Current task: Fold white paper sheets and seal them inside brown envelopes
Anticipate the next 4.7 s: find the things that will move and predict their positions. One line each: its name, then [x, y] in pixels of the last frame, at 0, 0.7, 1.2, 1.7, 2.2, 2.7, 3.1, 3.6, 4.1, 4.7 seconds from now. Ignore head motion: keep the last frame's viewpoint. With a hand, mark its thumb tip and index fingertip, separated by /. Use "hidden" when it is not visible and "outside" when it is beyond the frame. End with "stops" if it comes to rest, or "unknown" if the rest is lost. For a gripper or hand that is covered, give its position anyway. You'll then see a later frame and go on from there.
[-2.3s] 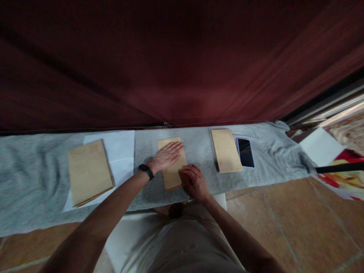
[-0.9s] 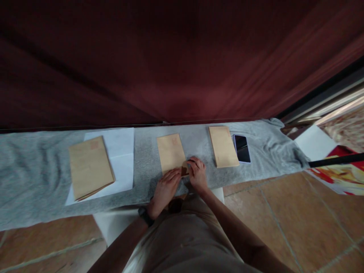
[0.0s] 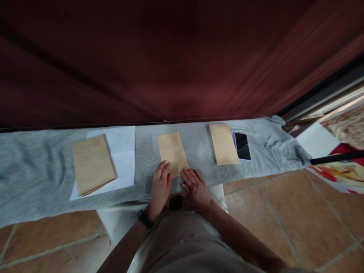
brown envelope: [173, 154] [173, 153] [174, 144] [177, 153] stops
left hand: [170, 174]/[172, 164] [169, 173]/[161, 165] [180, 165]/[176, 154] [168, 144]/[168, 135] [178, 144]/[181, 135] [182, 155]/[186, 145] [185, 174]/[191, 163] [184, 187]/[190, 176] [180, 146]/[181, 137] [183, 159]/[186, 148]
right hand: [184, 185]/[179, 173] [181, 182]/[178, 171] [183, 168]/[180, 172] [177, 170]/[176, 177] [193, 168]/[188, 172] [197, 168]/[191, 161] [197, 167]/[192, 160] [192, 170]/[186, 164] [190, 174]/[185, 167] [192, 172]/[186, 165]

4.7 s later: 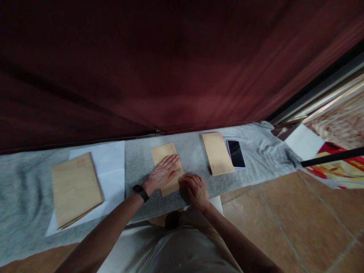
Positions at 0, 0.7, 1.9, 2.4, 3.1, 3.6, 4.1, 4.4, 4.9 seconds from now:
brown envelope: [168, 168] [168, 168] [168, 168] [168, 168] [168, 168] [168, 167] [145, 155] [159, 164] [162, 170]
left hand: [178, 172]/[180, 160] [180, 207]/[184, 191] [173, 205]/[179, 196] [176, 158]/[177, 149] [181, 192]/[184, 177] [178, 193]/[181, 180] [140, 169]/[145, 166] [160, 178]/[163, 177] [170, 197]/[177, 202]
right hand: [188, 186]/[181, 179] [190, 182]/[183, 175] [177, 187]/[171, 179] [179, 196]/[173, 187] [192, 179]/[186, 175] [185, 176]/[184, 177] [178, 168]/[174, 167] [179, 178]/[176, 173] [183, 192]/[176, 182]

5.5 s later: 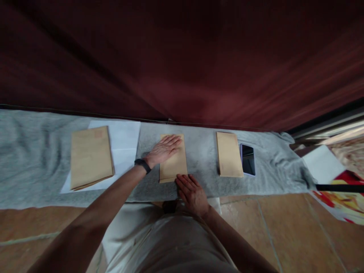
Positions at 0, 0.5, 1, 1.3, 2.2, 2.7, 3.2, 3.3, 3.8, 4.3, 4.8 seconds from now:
left hand: [178, 150]/[181, 141] [181, 157]/[187, 148] [180, 178]/[187, 165] [174, 196]/[179, 176] [167, 201]/[170, 181] [167, 202]/[167, 181] [172, 199]/[172, 180] [171, 201]/[170, 180] [170, 199]/[167, 180] [168, 200]/[168, 182] [166, 199]/[166, 182]
right hand: [180, 192]/[174, 181] [180, 191]/[174, 181] [180, 192]/[175, 181] [180, 191]/[175, 179] [170, 195]/[169, 179] [181, 193]/[180, 177] [170, 196]/[171, 180] [172, 195]/[171, 180] [177, 192]/[177, 177] [175, 193]/[177, 178] [166, 195]/[168, 178]

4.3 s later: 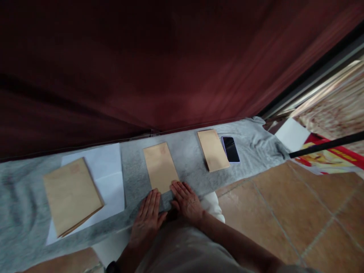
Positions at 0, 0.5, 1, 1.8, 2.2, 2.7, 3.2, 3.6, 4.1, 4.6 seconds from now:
brown envelope: [161, 167] [161, 167] [161, 167] [161, 167] [161, 167] [161, 166] [168, 158] [166, 167] [165, 169] [164, 169]
left hand: [166, 211]/[161, 195] [164, 211]/[159, 196] [158, 197]/[153, 186] [171, 206]/[168, 188] [163, 206]/[160, 191] [159, 190]/[154, 183] [162, 183]/[161, 178] [167, 188]/[165, 184] [161, 194]/[159, 188] [171, 162]/[171, 151]
right hand: [172, 202]/[170, 187] [163, 207]/[160, 190] [169, 203]/[168, 185] [173, 207]/[169, 189] [171, 206]/[168, 189] [172, 200]/[166, 184] [178, 178]/[174, 175] [172, 188]/[170, 193] [173, 201]/[167, 187] [173, 201]/[168, 187]

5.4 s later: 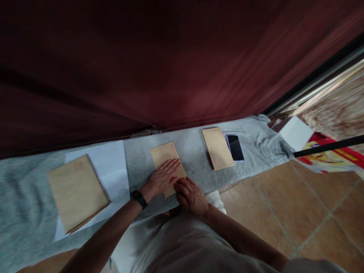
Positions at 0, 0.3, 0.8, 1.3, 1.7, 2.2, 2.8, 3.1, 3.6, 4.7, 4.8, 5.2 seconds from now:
brown envelope: [169, 168] [169, 168] [168, 166] [156, 157] [166, 169] [167, 166] stops
left hand: [177, 177]/[181, 165] [179, 198]/[182, 182] [180, 194]/[183, 181] [167, 177]/[165, 177] [170, 187]/[172, 191] [179, 200]/[179, 184] [178, 206]/[177, 190] [172, 187]/[175, 171] [175, 166]/[180, 155] [177, 206]/[182, 188] [177, 208]/[181, 189] [173, 212]/[177, 192]
right hand: [179, 197]/[174, 187] [185, 189]/[180, 180] [187, 180]/[183, 176] [182, 174]/[179, 173] [179, 183]/[178, 174] [184, 184]/[183, 175] [179, 206]/[176, 190] [179, 206]/[175, 190] [179, 205]/[176, 189] [179, 205]/[176, 190] [180, 204]/[176, 190] [177, 209]/[174, 191]

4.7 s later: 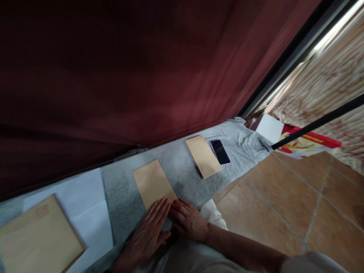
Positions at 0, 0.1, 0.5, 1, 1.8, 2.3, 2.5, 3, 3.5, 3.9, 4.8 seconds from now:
left hand: [170, 230]/[172, 208] [171, 233]/[171, 209] [167, 238]/[168, 213] [161, 242]/[162, 217] [155, 222]/[147, 208] [155, 215]/[141, 202] [161, 212]/[150, 197] [168, 208]/[164, 199] [161, 216]/[151, 201] [153, 216]/[148, 204] [167, 189]/[170, 176]
right hand: [173, 228]/[166, 211] [173, 227]/[166, 211] [170, 234]/[163, 213] [179, 220]/[172, 207] [169, 230]/[161, 217] [171, 227]/[161, 216] [171, 218]/[161, 207] [176, 200]/[176, 202] [180, 199]/[180, 193] [175, 224]/[164, 215] [172, 226]/[164, 214]

